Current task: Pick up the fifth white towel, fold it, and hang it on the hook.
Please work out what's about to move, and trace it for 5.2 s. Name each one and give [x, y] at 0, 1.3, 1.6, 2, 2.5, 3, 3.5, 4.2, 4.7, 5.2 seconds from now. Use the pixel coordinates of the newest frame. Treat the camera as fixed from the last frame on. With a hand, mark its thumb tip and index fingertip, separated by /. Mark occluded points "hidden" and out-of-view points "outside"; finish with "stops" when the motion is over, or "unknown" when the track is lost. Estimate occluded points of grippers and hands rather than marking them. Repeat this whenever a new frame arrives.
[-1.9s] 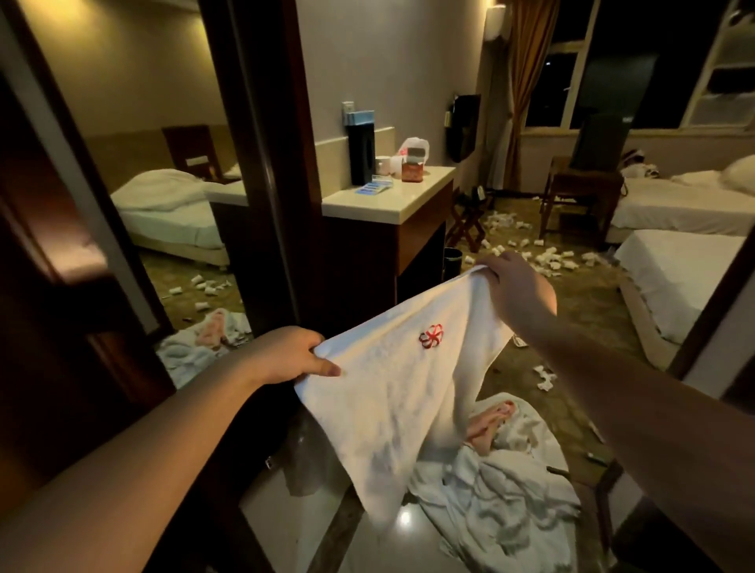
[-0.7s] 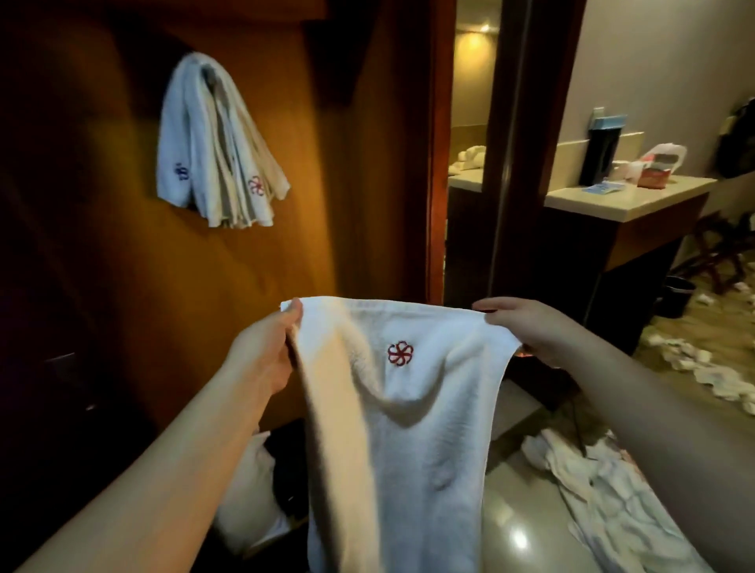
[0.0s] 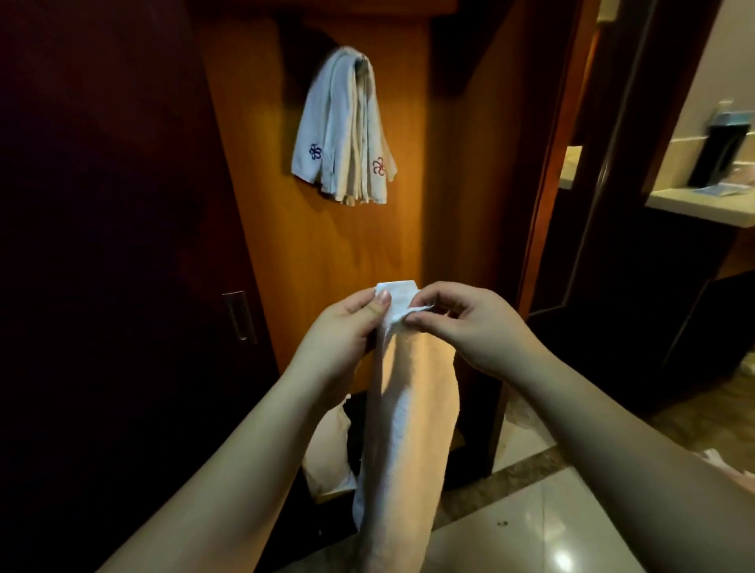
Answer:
white towel with red flower: [407, 431] [384, 446] [359, 429] [381, 432] [407, 442] [406, 441] [389, 443] [418, 441] [406, 451] [406, 449]
left hand: [392, 289]/[406, 294] [360, 305]/[378, 301] [334, 308]/[351, 307] [321, 310]/[333, 313] [330, 319]/[352, 316] [340, 318]/[365, 306] [321, 316]/[342, 307] [321, 319]/[345, 310] [336, 330]/[353, 319] [315, 334]/[339, 322]
right hand: [403, 316]/[404, 311] [409, 322]/[415, 327] [445, 361]/[445, 359] [461, 309]/[463, 317] [489, 296]/[492, 299] [474, 314]/[495, 288] [470, 348]/[458, 335] [518, 311]/[474, 328] [505, 325]/[458, 346] [489, 318]/[471, 343]

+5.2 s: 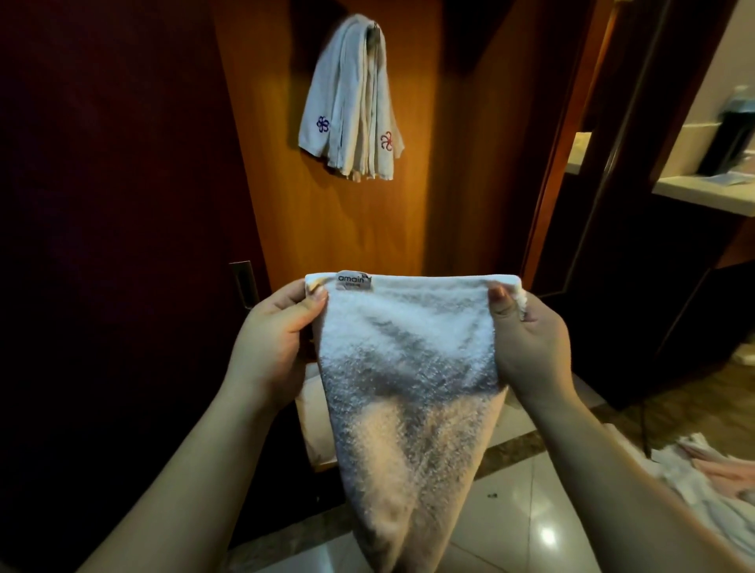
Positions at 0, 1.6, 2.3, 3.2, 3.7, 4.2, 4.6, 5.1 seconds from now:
white towel with red flower: [409, 402] [420, 421] [421, 382] [404, 349] [398, 343] [401, 357] [407, 370] [421, 393]
left hand: [325, 294]/[348, 282] [386, 319]/[401, 313] [410, 250]/[415, 240] [372, 203]/[375, 198] [375, 194]/[376, 186] [365, 199]/[368, 198] [374, 221]/[374, 228] [385, 243]/[371, 250]
right hand: [493, 282]/[475, 306] [447, 292]/[415, 297] [464, 321]/[423, 333] [422, 357]/[453, 333] [439, 342]/[438, 351] [417, 415]/[397, 400] [424, 414]/[404, 416] [443, 450]/[411, 441]

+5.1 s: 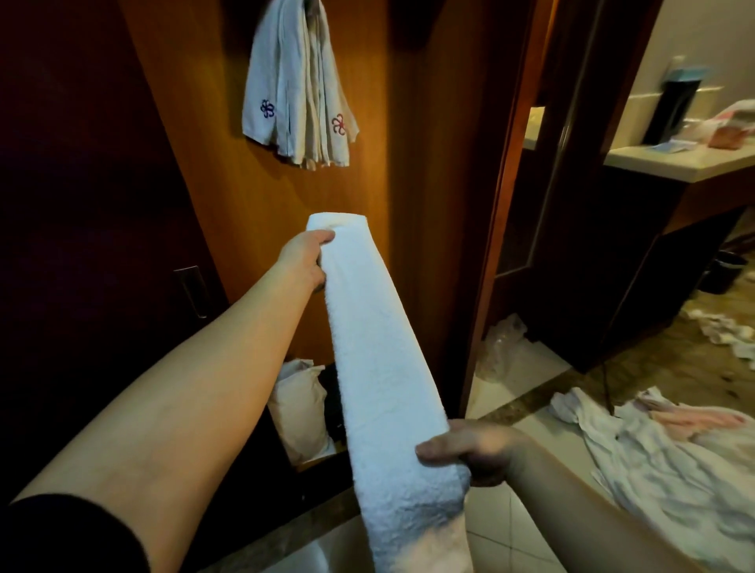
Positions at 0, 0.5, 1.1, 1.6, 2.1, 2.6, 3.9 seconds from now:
white towel with red flower: [392, 396] [418, 388] [400, 282] [414, 293] [439, 256] [450, 266] [442, 299]
left hand: [343, 237]/[329, 245] [344, 303]/[345, 314] [417, 316]/[390, 292] [419, 331]/[408, 340] [380, 344]/[375, 331] [269, 331]/[273, 317] [306, 413]/[307, 379]
right hand: [416, 461]/[384, 449] [425, 305]/[401, 323] [417, 211]/[397, 226] [413, 192]/[412, 219] [444, 183]/[443, 219] [531, 196]/[537, 217] [526, 249]/[497, 243]

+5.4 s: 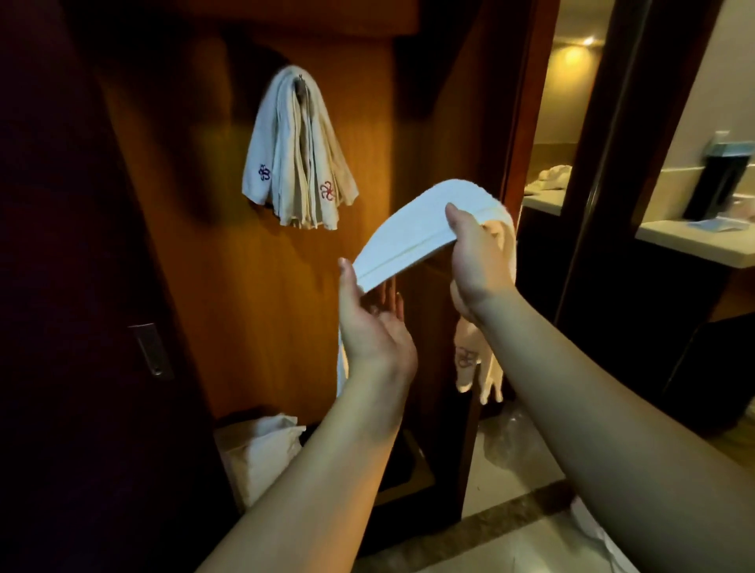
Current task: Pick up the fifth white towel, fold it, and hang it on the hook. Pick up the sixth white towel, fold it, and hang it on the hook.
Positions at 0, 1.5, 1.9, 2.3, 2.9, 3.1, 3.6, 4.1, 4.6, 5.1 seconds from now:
white towel with red flower: [425, 230] [287, 52] [291, 66] [296, 69] [277, 102] [278, 96] [275, 125] [263, 136] [263, 136] hidden
left hand: [347, 256]/[376, 254] [236, 45]/[249, 58] [254, 62]/[264, 75] [258, 64]/[267, 78] [290, 115]/[307, 117] [282, 110]/[298, 114] [284, 164]/[304, 174] [281, 247]/[283, 258] [410, 395]/[413, 382] [600, 486]/[591, 475]
right hand: [446, 208]/[449, 218] [333, 33]/[333, 55] [334, 57]/[332, 72] [341, 75]/[339, 89] [322, 115]/[305, 123] [325, 110]/[310, 117] [335, 162]/[324, 181] [350, 242]/[347, 255] [475, 430]/[482, 422] [689, 569]/[694, 568]

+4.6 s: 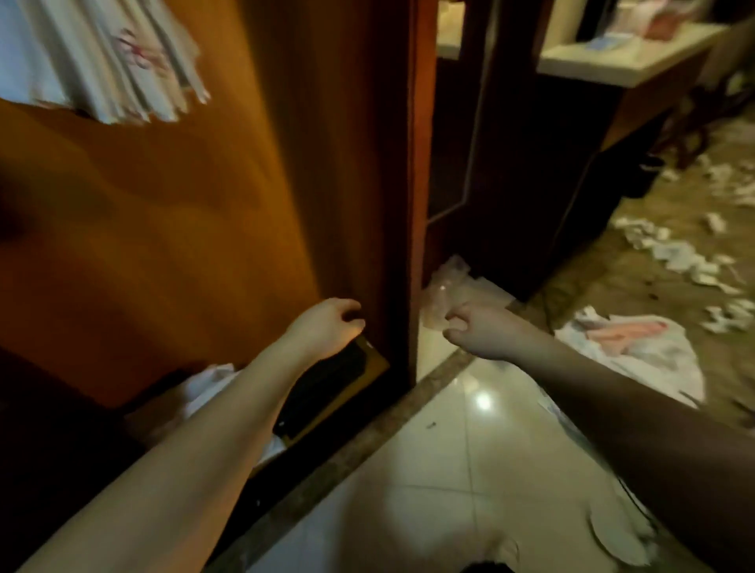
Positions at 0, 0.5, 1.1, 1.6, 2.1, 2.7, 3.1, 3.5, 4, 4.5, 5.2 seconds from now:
white towel with blue flower: hidden [567, 385] [567, 385] [567, 385] [567, 385] [577, 403] [602, 381] [629, 352] [686, 282] [671, 234] [559, 265]
left hand: [364, 318]/[361, 299] [555, 336]/[544, 328] [612, 340]/[603, 343] [612, 324]/[604, 330] [587, 398]/[579, 403] [607, 421]/[604, 421] [631, 390]/[626, 390] [669, 329]/[664, 330] [722, 216]/[718, 220] [752, 109]/outside [608, 84]/[614, 86]
right hand: [442, 330]/[445, 318] [627, 376]/[626, 372] [708, 407]/[704, 419] [673, 385]/[670, 393] [626, 440]/[628, 445] [609, 435]/[608, 441] [635, 396]/[634, 399] [664, 365]/[660, 368] [754, 246]/outside outside [726, 246]/[724, 253]

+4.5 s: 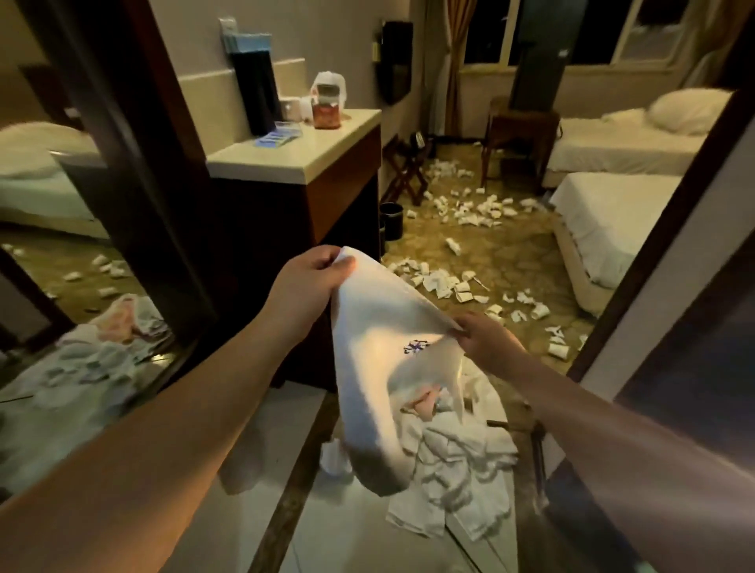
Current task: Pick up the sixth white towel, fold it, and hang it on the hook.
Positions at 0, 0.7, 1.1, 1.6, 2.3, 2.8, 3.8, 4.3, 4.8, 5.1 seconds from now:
white towel with blue flower: [380, 360] [230, 533] outside outside hidden hidden hidden hidden hidden hidden
left hand: [350, 257]/[362, 263] outside unknown
right hand: [458, 335]/[449, 331] [402, 445]/[407, 447] [272, 558]/[283, 535] unknown

